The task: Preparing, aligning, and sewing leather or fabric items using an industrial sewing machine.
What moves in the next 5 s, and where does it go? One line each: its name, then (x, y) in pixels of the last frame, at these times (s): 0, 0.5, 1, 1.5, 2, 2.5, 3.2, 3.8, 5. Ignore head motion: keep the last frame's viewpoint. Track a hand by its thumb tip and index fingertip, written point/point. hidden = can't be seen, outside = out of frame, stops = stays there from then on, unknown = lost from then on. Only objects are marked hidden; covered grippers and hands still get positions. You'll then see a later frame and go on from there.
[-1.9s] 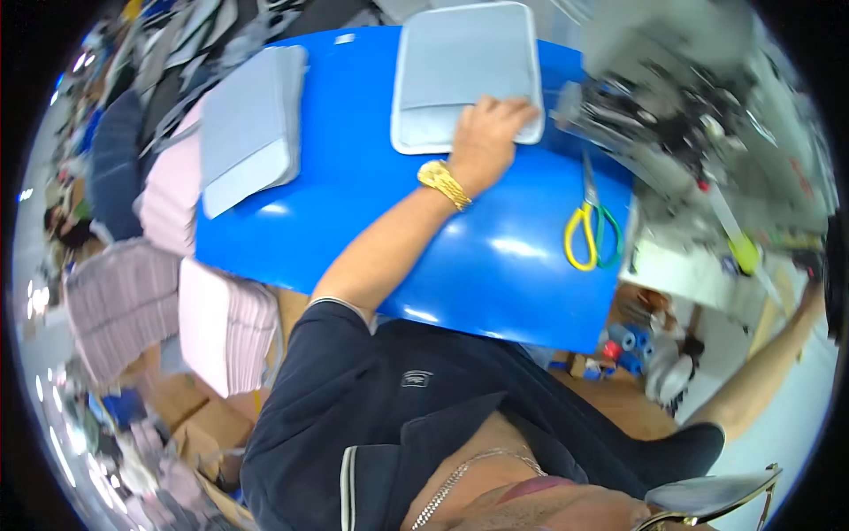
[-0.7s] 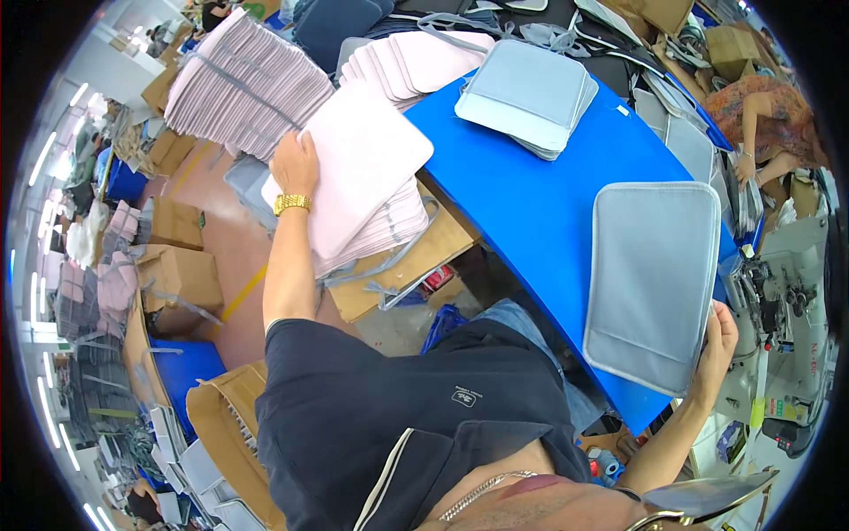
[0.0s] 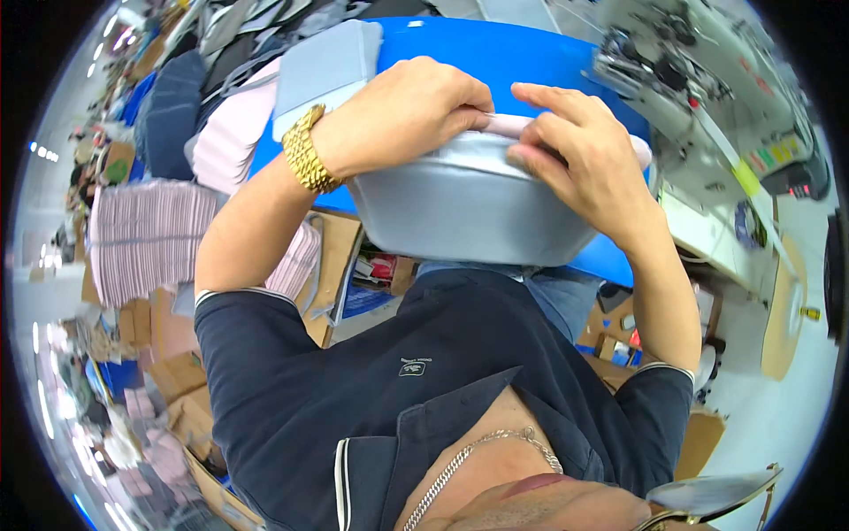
grey zippered sleeve with bound edge: (471, 206) (515, 187) (520, 185) (521, 183) (540, 193) (549, 147) (566, 116) (551, 91) (563, 40)
pink padded panel: (511, 126) (412, 93) (400, 89) (403, 91) (435, 65) (632, 203) (628, 174) (597, 136) (598, 75)
left hand: (479, 118)/(477, 112) (517, 143)/(510, 126) (484, 132)/(484, 124) (478, 136)/(482, 127) (508, 143)/(512, 135) (537, 74)/(538, 71) (578, 48)/(590, 42) (578, 28)/(592, 20) (566, 83)/(571, 65)
right hand: (519, 154)/(539, 141) (564, 160)/(575, 152) (603, 178)/(612, 174) (603, 184)/(615, 185) (567, 175)/(577, 164) (573, 117)/(572, 116) (606, 85)/(597, 78) (598, 76)/(594, 77) (577, 91)/(570, 86)

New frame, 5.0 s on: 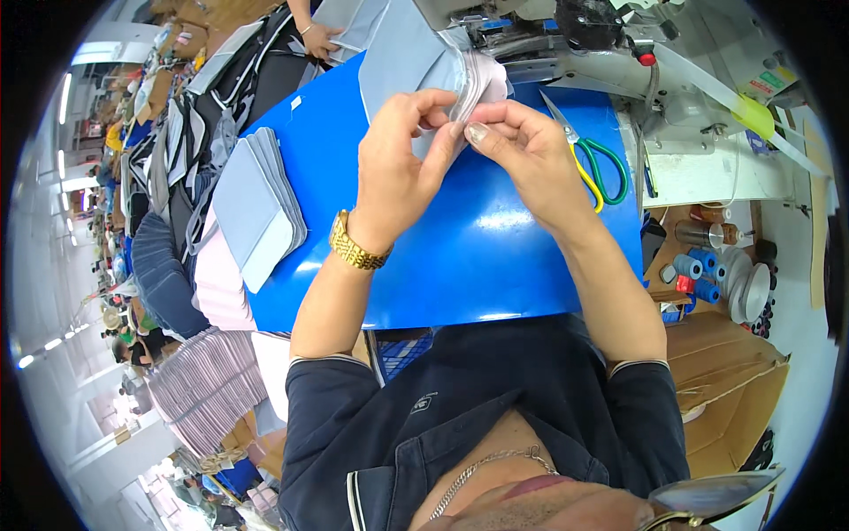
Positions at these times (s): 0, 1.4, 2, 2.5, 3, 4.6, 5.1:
grey zippered sleeve with bound edge: (414, 66) (396, 71) (406, 135) (423, 107) (426, 106) (390, 68) (479, 210)
pink padded panel: (488, 80) (476, 75) (506, 180) (516, 160) (500, 109) (479, 74) (538, 216)
left hand: (452, 124)/(443, 97) (469, 88)/(481, 67) (474, 113)/(480, 82) (509, 132)/(494, 103) (518, 163)/(506, 135) (467, 95)/(484, 72) (484, 73)/(476, 64)
right hand: (471, 129)/(462, 119) (455, 96)/(456, 126) (487, 121)/(497, 124) (498, 131)/(509, 130) (501, 158)/(500, 189) (455, 99)/(448, 126) (487, 102)/(491, 108)

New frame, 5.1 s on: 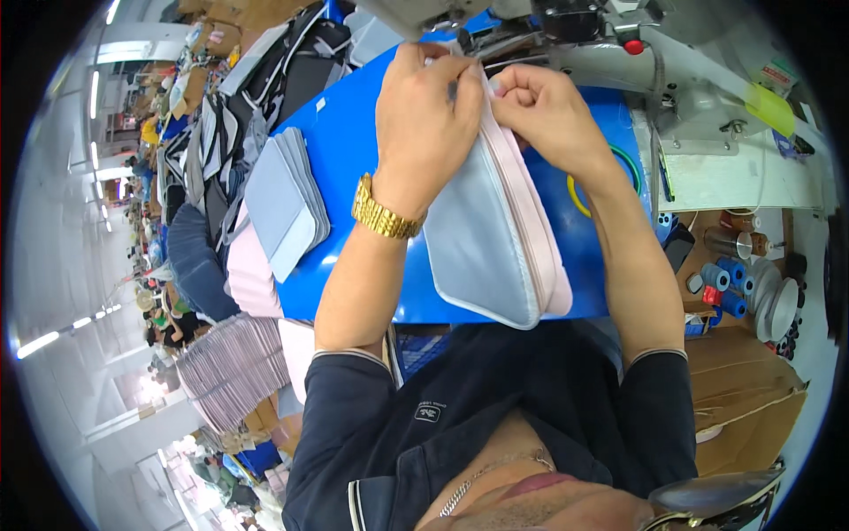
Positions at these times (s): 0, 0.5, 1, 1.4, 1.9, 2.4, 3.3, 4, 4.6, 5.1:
grey zippered sleeve with bound edge: (478, 212) (461, 166) (456, 141) (442, 85) (424, 45) (417, 71) (414, 61) (456, 171) (425, 110) (390, 88)
pink padded panel: (537, 219) (527, 200) (524, 185) (511, 155) (484, 123) (480, 83) (481, 77) (507, 159) (497, 124) (484, 112)
left hand: (477, 76)/(471, 67) (516, 299)/(530, 263) (503, 237)/(518, 215) (488, 156)/(496, 137) (476, 80)/(479, 69) (439, 122)/(436, 89) (459, 110)/(475, 77) (482, 111)/(477, 84) (501, 165)/(488, 128) (480, 89)/(468, 75)
right hand: (484, 104)/(491, 110) (499, 133)/(501, 101) (498, 129)/(489, 101) (488, 100)/(478, 78) (494, 91)/(488, 78) (465, 124)/(446, 102) (455, 101)/(439, 130) (506, 162)/(532, 168) (487, 164)/(501, 189) (467, 88)/(486, 125)

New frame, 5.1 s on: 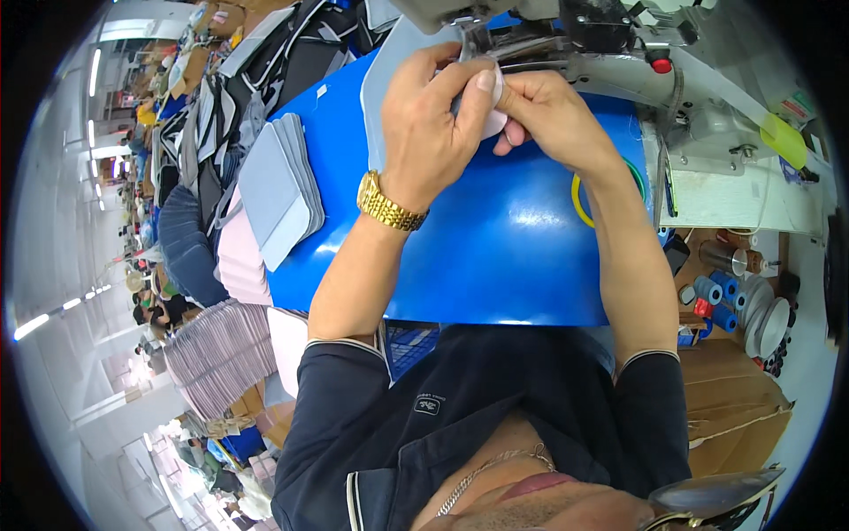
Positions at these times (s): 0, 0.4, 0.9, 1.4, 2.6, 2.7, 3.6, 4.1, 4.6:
grey zippered sleeve with bound edge: (398, 80) (411, 71) (431, 55) (412, 69) (498, 203) (498, 196) (479, 142) (471, 110) (432, 71)
pink padded panel: (495, 113) (501, 91) (496, 94) (497, 80) hidden hidden hidden hidden hidden
left hand: (494, 89)/(481, 73) (468, 111)/(457, 98) (446, 124)/(465, 79) (480, 104)/(495, 81) (477, 92)/(485, 69) (478, 83)/(484, 60) (502, 129)/(479, 150) (481, 46)/(466, 72) (505, 70)/(487, 95)
right hand: (480, 86)/(495, 126) (465, 122)/(455, 136) (468, 122)/(442, 151) (465, 105)/(442, 126) (505, 91)/(515, 118) (530, 91)/(537, 120) (510, 154)/(544, 179) (573, 120)/(576, 143) unknown

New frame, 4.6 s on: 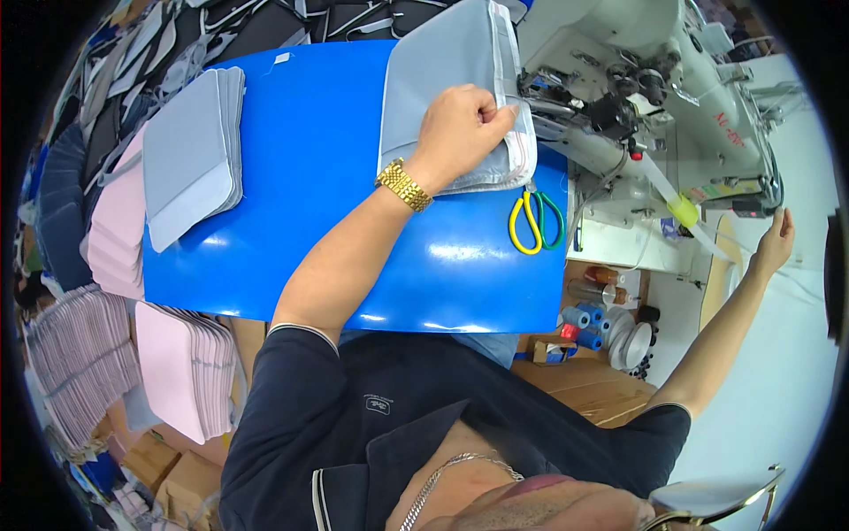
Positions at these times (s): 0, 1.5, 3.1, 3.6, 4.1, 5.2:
pink zipper loop: hidden hidden hidden hidden (515, 257) (422, 228)
left hand: (515, 113)/(482, 125) (435, 166)/(432, 137) (453, 186)/(457, 166) (587, 431)/(621, 379) (442, 145)/(451, 152) outside/(350, 5)
right hand: (779, 210)/(779, 208) (640, 410)/(642, 405) unknown

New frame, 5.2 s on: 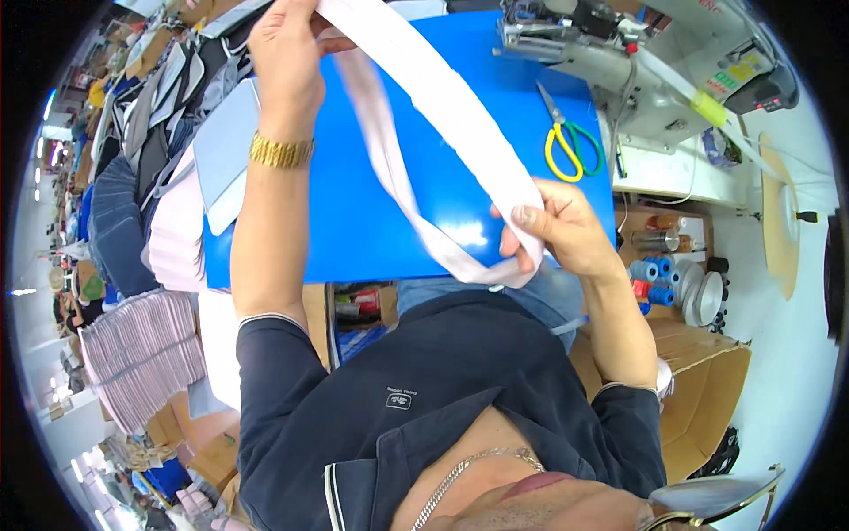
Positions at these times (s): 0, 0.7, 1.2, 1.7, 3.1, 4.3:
pink zipper loop: (438, 133) (458, 128) (445, 130) (440, 168) (467, 166) (566, 167)
grey fabric panel with pocket: (228, 153) (235, 154) (238, 152) (361, 225) (393, 250) (467, 115)
left hand: outside (267, 182)/(265, 172) (270, 182)/(272, 176) (445, 246)/(449, 236) (406, 181)/(394, 173) (493, 12)/outside
right hand: (507, 205)/(490, 208) (511, 188)/(500, 179) (503, 201)/(495, 203) (453, 209)/(458, 212) (465, 229)/(466, 227) (549, 104)/(532, 106)

